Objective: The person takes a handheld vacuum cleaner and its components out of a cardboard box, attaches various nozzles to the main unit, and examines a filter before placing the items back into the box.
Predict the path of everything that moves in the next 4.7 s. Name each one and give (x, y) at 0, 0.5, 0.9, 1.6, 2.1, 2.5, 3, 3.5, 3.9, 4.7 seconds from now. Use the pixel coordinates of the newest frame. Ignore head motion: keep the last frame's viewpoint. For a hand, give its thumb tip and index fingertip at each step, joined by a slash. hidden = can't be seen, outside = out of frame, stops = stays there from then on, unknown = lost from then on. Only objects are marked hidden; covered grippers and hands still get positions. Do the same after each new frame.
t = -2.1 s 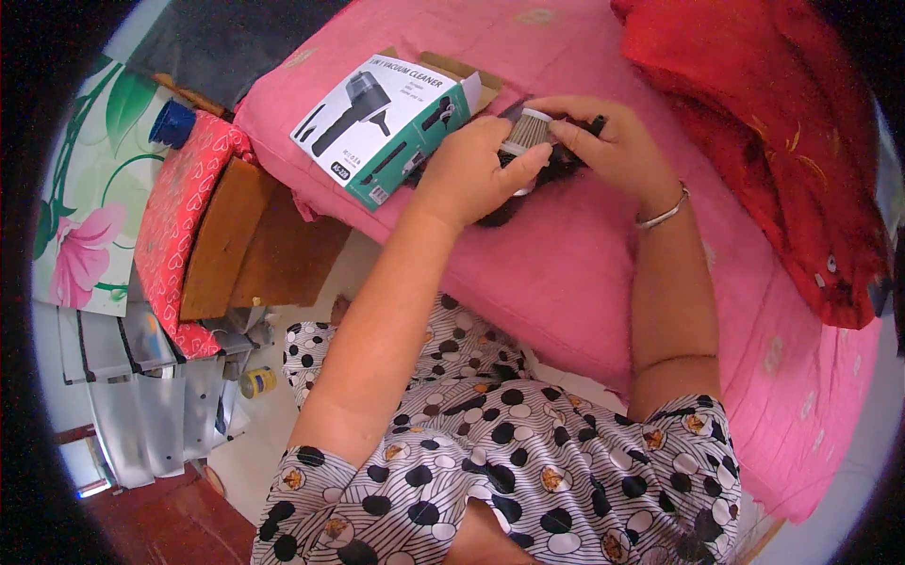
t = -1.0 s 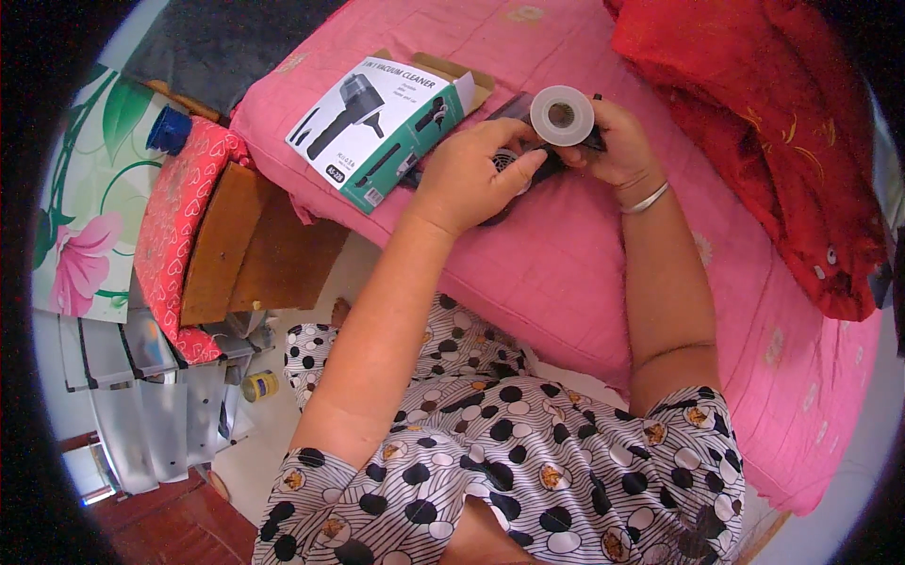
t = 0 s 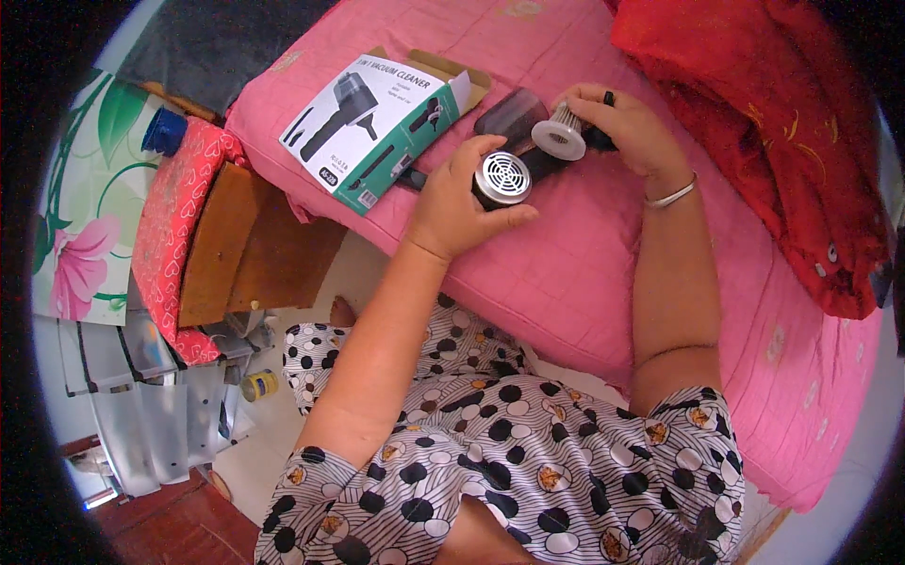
black handheld vacuum main unit: (505, 179) (508, 180) (511, 180) (556, 163) (575, 170) (567, 161) (527, 175) (495, 188) (489, 189) (465, 202)
white pleated filter: (560, 133) (577, 154) (606, 182) stops
black cone-shaped nozzle: (604, 121) (619, 133) (631, 130) (721, 344) (729, 340) (728, 333) (592, 132) (509, 170) (498, 171) (463, 186)
right hand: (570, 101)/(555, 112) (588, 142)/(587, 131) (596, 143)/(599, 134) (725, 376)/(694, 392) (736, 349)/(721, 359) (733, 343)/(717, 351) (568, 101)/(551, 121) (479, 144)/(494, 155) (470, 155)/(485, 153) (464, 204)/(464, 176)

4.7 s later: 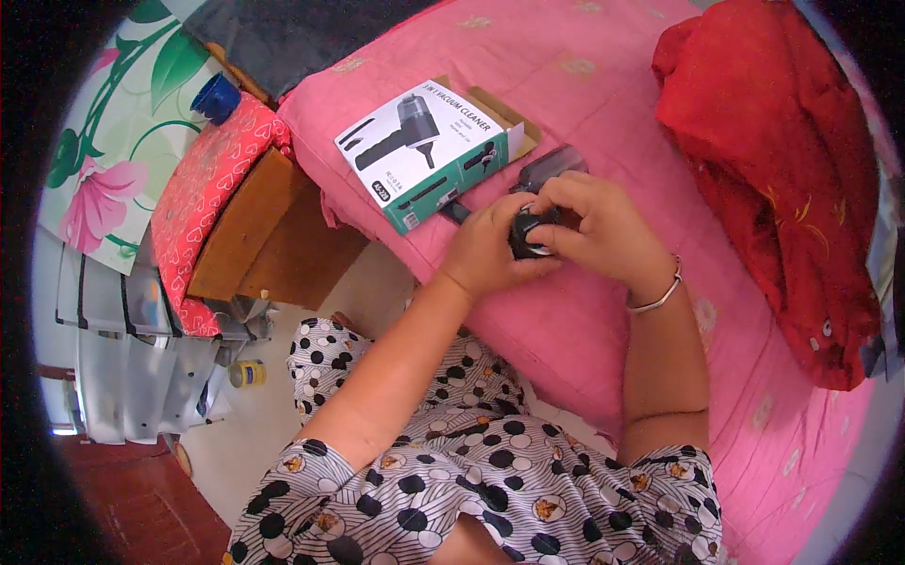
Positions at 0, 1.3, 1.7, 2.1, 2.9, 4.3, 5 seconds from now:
black handheld vacuum main unit: (530, 236) (535, 236) (539, 234) (544, 230) (546, 231) (550, 231) (548, 241)
black cone-shaped nozzle: (542, 223) (549, 224) (555, 223) (594, 202) (563, 222) (566, 223) (563, 235)
left hand: (556, 266)/(538, 203) (554, 264)/(536, 202) (557, 264)/(540, 200) (556, 263)/(538, 201) (562, 256)/(548, 197) (568, 258)/(551, 200) (563, 267)/(552, 215)
right hand: (540, 238)/(544, 215) (554, 236)/(554, 214) (565, 233)/(562, 214) (595, 201)/(598, 189) (577, 221)/(577, 209) (576, 219)/(580, 212) (572, 231)/(577, 222)

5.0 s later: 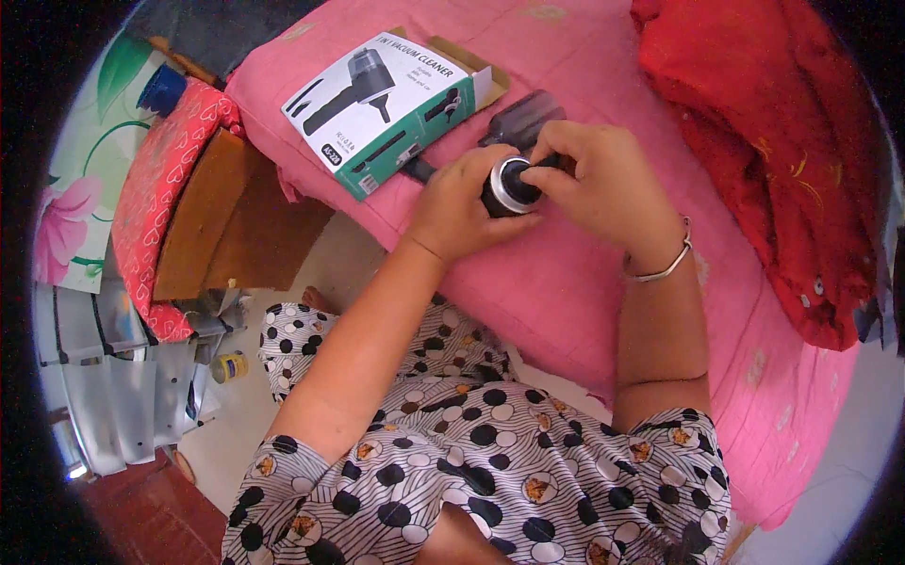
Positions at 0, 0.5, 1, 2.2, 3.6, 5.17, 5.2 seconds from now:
white and green vacuum cleaner box: (389, 112) (389, 112) (389, 112) (383, 109) (352, 106) (324, 106) (325, 105)
black handheld vacuum main unit: (509, 189) (510, 189) (502, 176) (522, 156) (553, 78) (536, 85) (537, 84)
black cone-shaped nozzle: (525, 177) (530, 178) (517, 153) (517, 120) (579, 42) (564, 50) (566, 50)
left hand: (531, 219)/(512, 157) (535, 220)/(512, 152) (523, 207)/(486, 131) (398, 133)/(368, 76) (322, 115)/(313, 74) (280, 117)/(281, 81) (280, 116)/(281, 81)
right hand: (536, 171)/(543, 160) (547, 179)/(548, 157) (585, 185)/(589, 153) (589, 172)/(582, 138) (585, 109)/(597, 102) (570, 116)/(583, 113) (570, 117)/(583, 114)

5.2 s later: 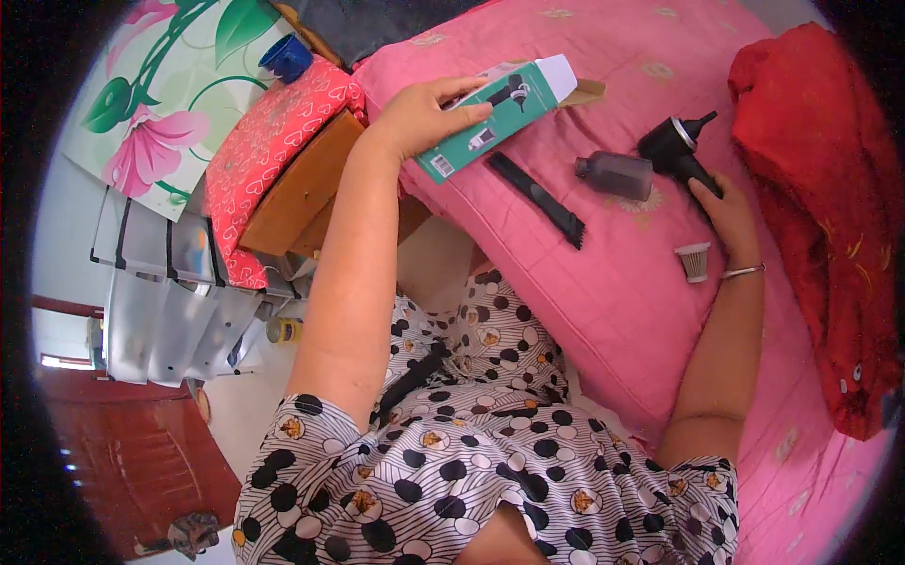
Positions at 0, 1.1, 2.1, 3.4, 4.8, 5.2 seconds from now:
white and green vacuum cleaner box: (495, 113) (483, 107) (505, 135) (581, 122) (642, 151) (667, 146)
black handheld vacuum main unit: (670, 148) (667, 148) (684, 155) (698, 155) hidden hidden
black cone-shaped nozzle: (696, 126) (696, 127) (710, 149) (721, 149) hidden hidden
left hand: (484, 114)/(480, 82) (473, 107)/(468, 82) (486, 158)/(413, 129) (559, 208)/(518, 136) (587, 197)/(579, 159) (615, 204)/(590, 148)
right hand: (692, 182)/(699, 180) (689, 184)/(698, 179) (694, 190)/(710, 169) (652, 172)/(649, 163) (673, 174)/(689, 143) (705, 178)/(713, 140)

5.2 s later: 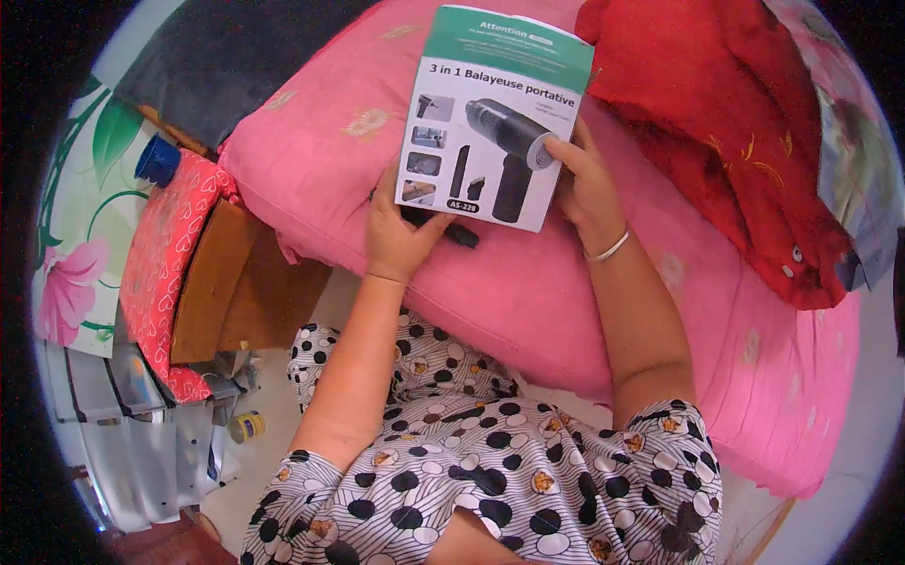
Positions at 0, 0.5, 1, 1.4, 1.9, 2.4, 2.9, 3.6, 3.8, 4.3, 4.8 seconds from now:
white and green vacuum cleaner box: (492, 124) (460, 109) (443, 117) (442, 124) (438, 127) (429, 127) (427, 129) (432, 127) (434, 127) (436, 126) (445, 124)
left hand: (454, 212)/(407, 161) (415, 187)/(383, 141) (400, 199)/(366, 149) (399, 202)/(367, 153) (396, 204)/(369, 159) (388, 206)/(362, 156) (384, 211)/(357, 158) (391, 209)/(363, 158) (392, 209)/(365, 158) (393, 206)/(368, 157) (400, 201)/(375, 154)
right hand: (546, 141)/(548, 98) (512, 124)/(523, 89) (497, 125)/(503, 107) (497, 129)/(505, 111) (494, 132)/(505, 110) (487, 127)/(492, 113) (485, 126)/(484, 113) (488, 118)/(479, 112) (491, 118)/(482, 112) (494, 116)/(484, 111) (500, 116)/(491, 110)

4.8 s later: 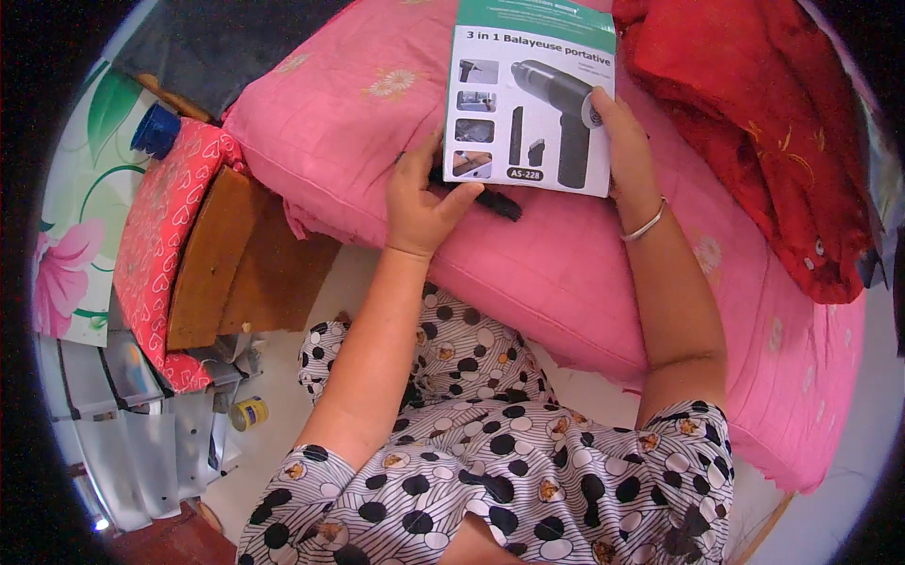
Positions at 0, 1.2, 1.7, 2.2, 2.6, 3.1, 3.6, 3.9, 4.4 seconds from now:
white and green vacuum cleaner box: (532, 96) (497, 73) (505, 70) (357, 402) outside (423, 557) (366, 542) (351, 551) outside
left hand: (483, 184)/(444, 128) (433, 176)/(396, 121) (422, 211)/(352, 128) (298, 472)/(175, 515) outside (357, 555)/(230, 556) (350, 555)/(261, 523) outside outside
right hand: (594, 92)/(574, 83) (567, 92)/(567, 70) (575, 109)/(578, 69) (523, 462)/(605, 262) outside/(555, 518) outside/(627, 507) outside/(483, 496) (473, 524)/(411, 490) (419, 547)/(352, 531)

